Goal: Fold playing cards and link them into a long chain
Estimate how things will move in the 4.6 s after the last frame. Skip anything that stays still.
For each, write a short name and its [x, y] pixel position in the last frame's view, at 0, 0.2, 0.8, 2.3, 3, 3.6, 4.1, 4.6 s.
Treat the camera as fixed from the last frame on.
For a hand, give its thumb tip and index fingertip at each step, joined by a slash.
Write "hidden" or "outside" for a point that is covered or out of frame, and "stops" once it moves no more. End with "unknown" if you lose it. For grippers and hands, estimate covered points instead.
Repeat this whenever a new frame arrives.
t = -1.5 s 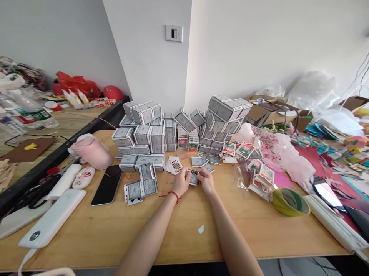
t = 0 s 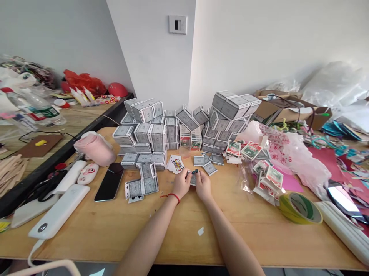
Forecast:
folded grey-backed playing cards: [193, 178] [194, 178] [192, 173] [192, 179] [192, 170] [193, 172] [195, 175] [195, 177]

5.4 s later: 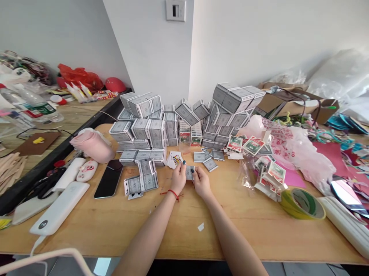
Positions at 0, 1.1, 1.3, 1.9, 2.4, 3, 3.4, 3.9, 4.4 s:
folded grey-backed playing cards: [190, 172] [191, 174] [191, 174] [208, 158] stops
face playing card: [176, 159] [176, 159] [176, 159] [176, 159] [180, 163] [197, 171] [195, 169] [194, 170] [198, 166]
black clubs playing card: hidden hidden hidden hidden [177, 154] [177, 154] [178, 158] [183, 164] [192, 166]
left hand: [186, 164]/[187, 169] [189, 164]/[186, 174] [190, 164]/[188, 172] [186, 171]/[189, 178] [182, 169]/[183, 161] [188, 182]/[196, 180] [182, 173]/[183, 162] [182, 175]/[186, 167] [193, 183]/[198, 177]
right hand: [193, 171]/[195, 176] [192, 180]/[190, 179] [192, 180]/[191, 180] [210, 167]/[203, 166] [209, 169]/[204, 173] [201, 171]/[198, 168] [202, 172]/[203, 173] [197, 172]/[200, 172] [199, 172]/[197, 168]

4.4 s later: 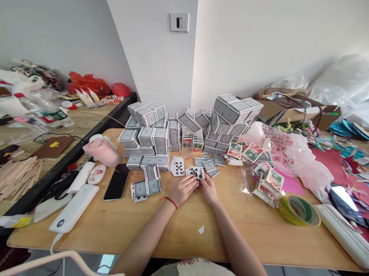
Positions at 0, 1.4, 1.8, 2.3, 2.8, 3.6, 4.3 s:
left hand: [194, 188]/[199, 183] [186, 177]/[184, 183] [186, 177]/[185, 184] [186, 177]/[184, 184] [186, 178]/[183, 185] [186, 176]/[186, 182] [191, 178]/[191, 181]

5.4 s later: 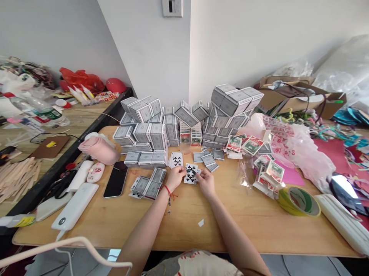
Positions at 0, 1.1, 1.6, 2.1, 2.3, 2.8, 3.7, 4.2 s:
black clubs playing card: [191, 173] [193, 173] [193, 173] [193, 172] [192, 172] [194, 175] [197, 185] [195, 176]
left hand: [189, 171]/[184, 176] [189, 175]/[185, 182] [188, 177]/[186, 186] [190, 175]/[188, 180] [191, 175]/[188, 182] [191, 177]/[189, 183] [193, 184]/[191, 189] [192, 179]/[193, 185]

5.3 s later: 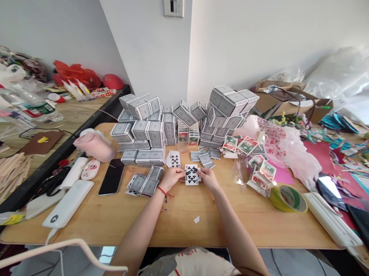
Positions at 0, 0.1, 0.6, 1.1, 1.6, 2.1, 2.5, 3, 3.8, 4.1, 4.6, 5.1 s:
left hand: [189, 174]/[188, 175] [189, 174]/[188, 175] [189, 173]/[187, 175] [189, 172]/[187, 174] [187, 172]/[184, 176] [187, 173]/[185, 175] [188, 173]/[185, 176] [187, 173]/[185, 176] [184, 173]/[182, 177] [192, 172]/[191, 169] [192, 170]/[191, 169] [183, 169]/[186, 166]
right hand: [196, 171]/[196, 175] [196, 171]/[196, 175] [195, 170]/[194, 172] [196, 171]/[193, 171] [191, 174]/[193, 169] [197, 168]/[191, 169] [195, 170]/[190, 169] [194, 168]/[190, 170] [192, 173]/[191, 180] [190, 175]/[189, 180] [188, 178]/[190, 184] [190, 175]/[189, 173]

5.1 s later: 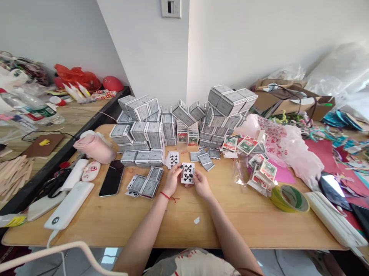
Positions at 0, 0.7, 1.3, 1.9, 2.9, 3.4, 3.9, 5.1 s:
black clubs playing card: [187, 173] [188, 176] [188, 179] [186, 181] [183, 182] [185, 182] [184, 180] [187, 175]
left hand: [183, 169]/[186, 166] [185, 172]/[187, 169] [184, 173]/[187, 171] [183, 175]/[187, 174] [186, 173]/[185, 177] [186, 174]/[183, 179] [185, 171]/[184, 174] [183, 172]/[185, 174]
right hand: [190, 175]/[189, 173] [194, 173]/[192, 171] [194, 174]/[194, 173] [192, 173]/[191, 174] [186, 178]/[190, 180] [188, 178]/[190, 181] [188, 175]/[190, 177] [190, 173]/[191, 172]

